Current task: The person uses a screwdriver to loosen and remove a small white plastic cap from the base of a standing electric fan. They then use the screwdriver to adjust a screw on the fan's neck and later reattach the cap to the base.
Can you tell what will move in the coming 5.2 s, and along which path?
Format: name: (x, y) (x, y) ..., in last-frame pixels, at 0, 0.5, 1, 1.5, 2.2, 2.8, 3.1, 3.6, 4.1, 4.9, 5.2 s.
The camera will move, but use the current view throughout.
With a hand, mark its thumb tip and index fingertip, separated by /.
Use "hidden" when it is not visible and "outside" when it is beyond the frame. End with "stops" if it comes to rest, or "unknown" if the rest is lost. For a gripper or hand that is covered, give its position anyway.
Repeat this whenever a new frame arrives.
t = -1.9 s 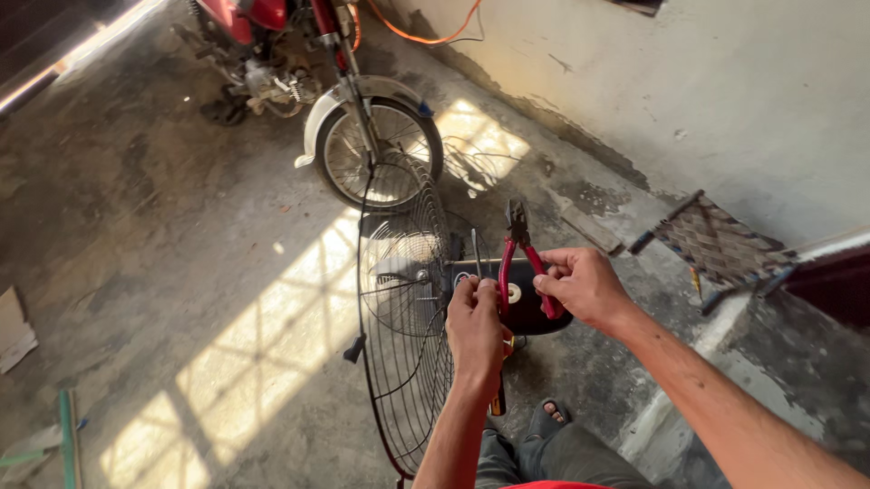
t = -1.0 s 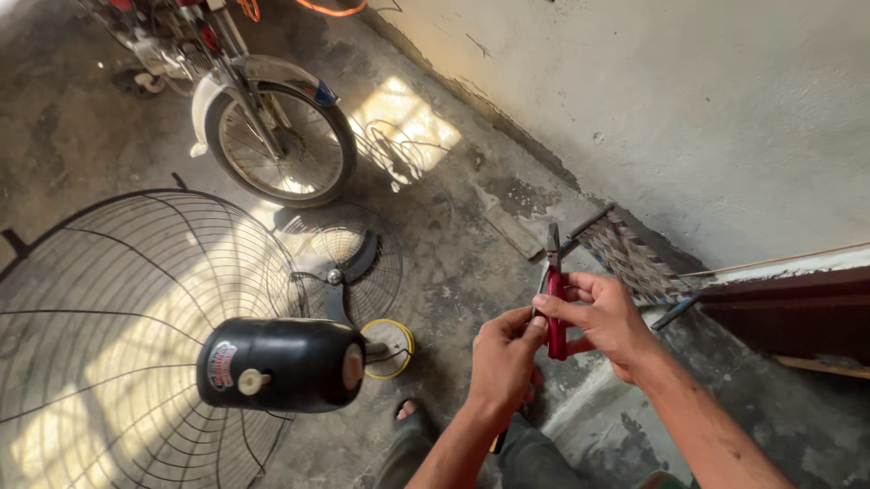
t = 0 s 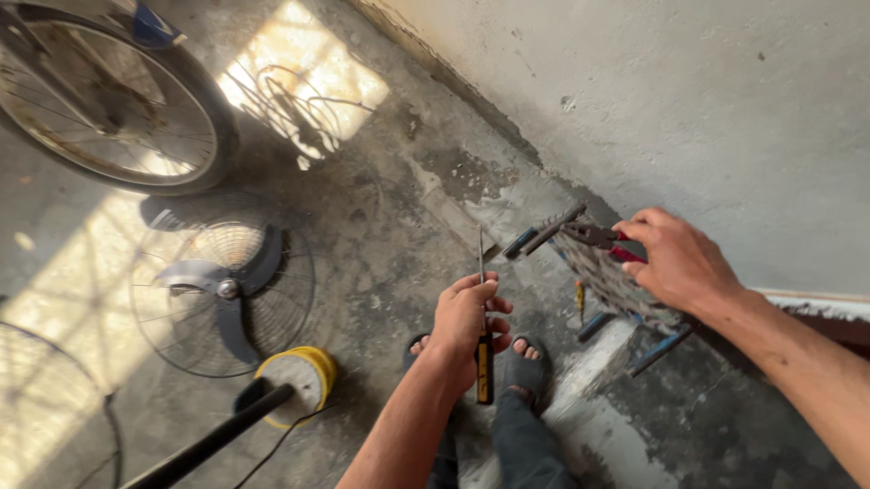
red-handled pliers: (612, 243) (585, 222) (571, 214) (562, 204) (569, 214) (565, 216) (560, 226) stops
black and yellow screwdriver: (484, 321) (510, 283) (506, 285) (506, 279) (503, 286) (504, 278) (502, 257) (495, 344) outside outside outside
left hand: (490, 285)/(498, 278) (508, 257)/(513, 252) (507, 259)/(510, 258) (504, 253)/(508, 251) (500, 260)/(505, 258) (491, 245)/(505, 247) (483, 234)/(495, 231) (405, 318)/(427, 301) outside outside outside
right hand: (626, 268)/(623, 232) (592, 238)/(584, 210) (579, 227)/(572, 202) (568, 215)/(560, 193) (576, 225)/(569, 200) (552, 238)/(555, 208) (522, 245)/(504, 268) (524, 351)/(514, 364) outside unknown

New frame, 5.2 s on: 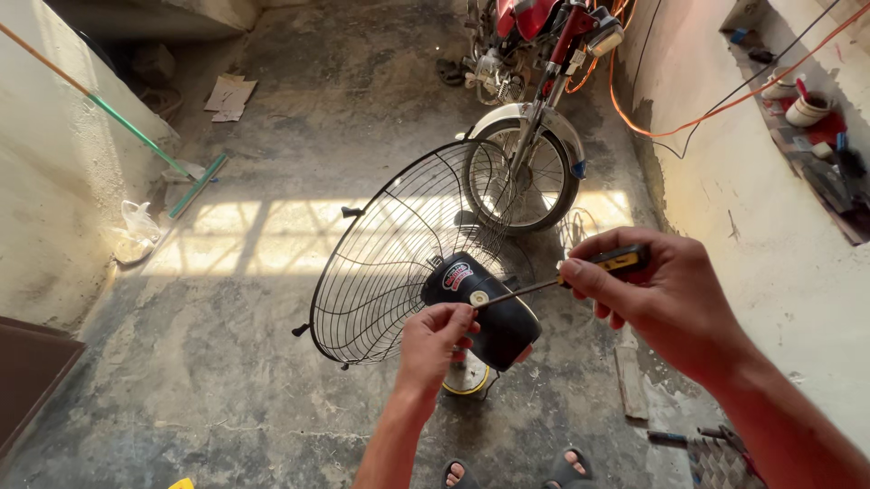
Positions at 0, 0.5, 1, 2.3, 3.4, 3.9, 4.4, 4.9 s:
black and yellow screwdriver: (555, 283) (516, 247) (499, 250) (476, 238) (477, 239) (482, 246) stops
left hand: (469, 306)/(478, 314) (463, 308)/(461, 306) (463, 300)/(462, 299) (470, 273)/(480, 274) (477, 269)/(484, 256) (492, 269)/(488, 264) stops
right hand: (569, 272)/(568, 263) (501, 239)/(515, 236) (487, 250)/(493, 246) (450, 229)/(475, 230) (462, 234)/(464, 218) (470, 245)/(477, 238) (464, 238)/(474, 230) (468, 239)/(474, 237)

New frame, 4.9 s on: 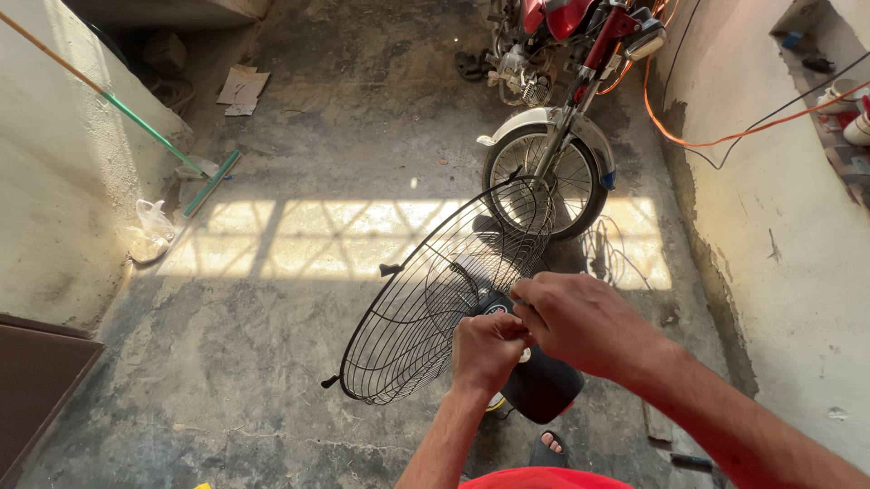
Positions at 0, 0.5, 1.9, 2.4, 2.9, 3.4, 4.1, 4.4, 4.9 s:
right hand: (519, 313)/(524, 306) (530, 319)/(526, 287) (532, 320)/(530, 314) (528, 323)/(553, 322) (534, 319)/(511, 301) (546, 326)/(521, 316) (533, 322)/(533, 313) (518, 318)/(543, 313) (525, 318)/(531, 288)

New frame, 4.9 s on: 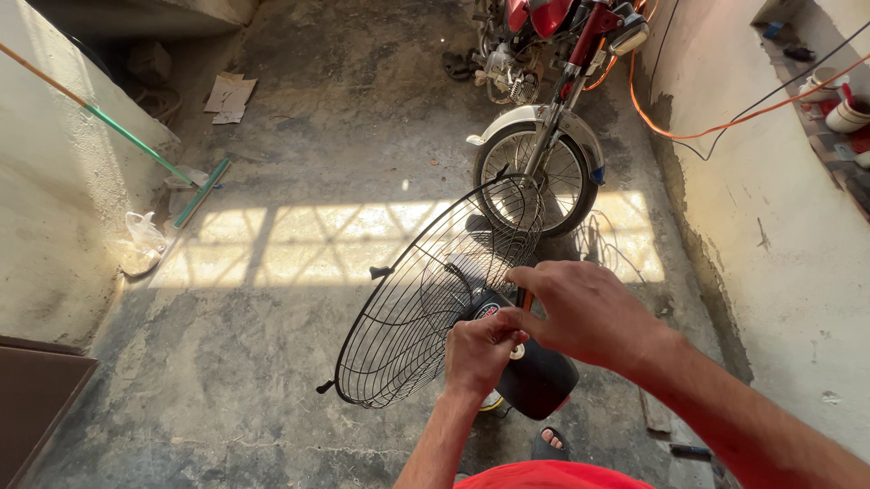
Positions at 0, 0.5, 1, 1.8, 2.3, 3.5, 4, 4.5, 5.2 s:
black and yellow screwdriver: (523, 303) (519, 312) (521, 320) (529, 323) (527, 330) (535, 348) (541, 352) (509, 357) (525, 342)
left hand: (521, 334)/(522, 321) (522, 336)/(522, 329) (530, 340)/(525, 332) (526, 350)/(522, 340) (528, 351)/(523, 339) (524, 362)/(518, 350) (527, 360)/(522, 351) (520, 357)/(520, 346) (529, 353)/(523, 345)
right hand: (516, 319)/(521, 289) (513, 325)/(497, 297) (524, 313)/(507, 295) (520, 312)/(555, 313) (513, 319)/(555, 318) (558, 353)/(576, 348) (563, 357)/(568, 353) (560, 371)/(550, 356) (528, 339)/(545, 345)

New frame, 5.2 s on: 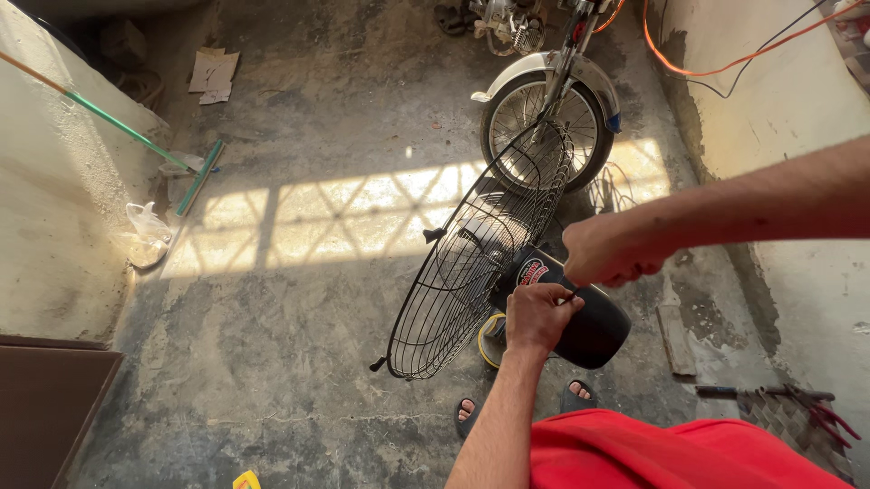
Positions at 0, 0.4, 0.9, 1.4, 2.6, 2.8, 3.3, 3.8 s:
black and yellow screwdriver: (578, 288) (578, 289) (591, 287) (575, 293) (586, 280) (581, 280) (578, 276) (580, 269)
left hand: (580, 299)/(572, 292) (581, 301)/(571, 292) (583, 301)/(573, 296) (580, 302)/(570, 297) (582, 301)/(570, 296) (580, 300)/(569, 294) (592, 295)/(586, 279) (599, 277)/(590, 270)
right hand: (586, 283)/(604, 287) (591, 282)/(622, 279) (608, 285)/(623, 283) (606, 292)/(599, 283) (601, 300)/(578, 275) (607, 268)/(614, 271) (592, 281)/(593, 274) (593, 299)/(577, 264)

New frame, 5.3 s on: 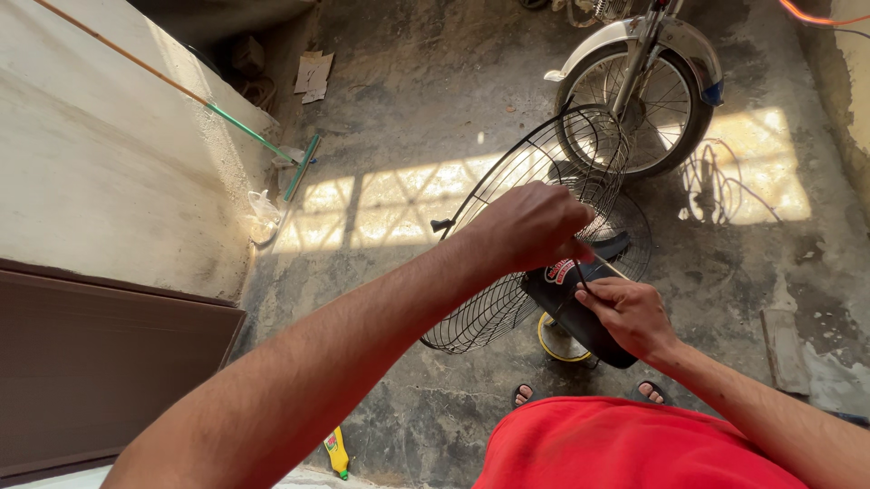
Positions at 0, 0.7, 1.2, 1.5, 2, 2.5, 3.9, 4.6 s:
black and yellow screwdriver: (575, 262) (574, 261) (568, 260) (570, 253) (574, 264) (572, 263) (577, 255) (577, 235)
left hand: (591, 261)/(566, 241) (570, 249)/(528, 244) (563, 238)/(523, 250) (580, 243)/(564, 235) (573, 257)/(539, 247) (551, 257)/(557, 241) (594, 246)/(547, 237) (609, 246)/(557, 244)
right hand: (582, 296)/(581, 287) (583, 294)/(583, 286) (584, 293)/(586, 282) (585, 292)/(587, 284) (586, 294)/(589, 288) (587, 290)/(588, 284) (578, 293)/(583, 289) (564, 279)/(574, 266)

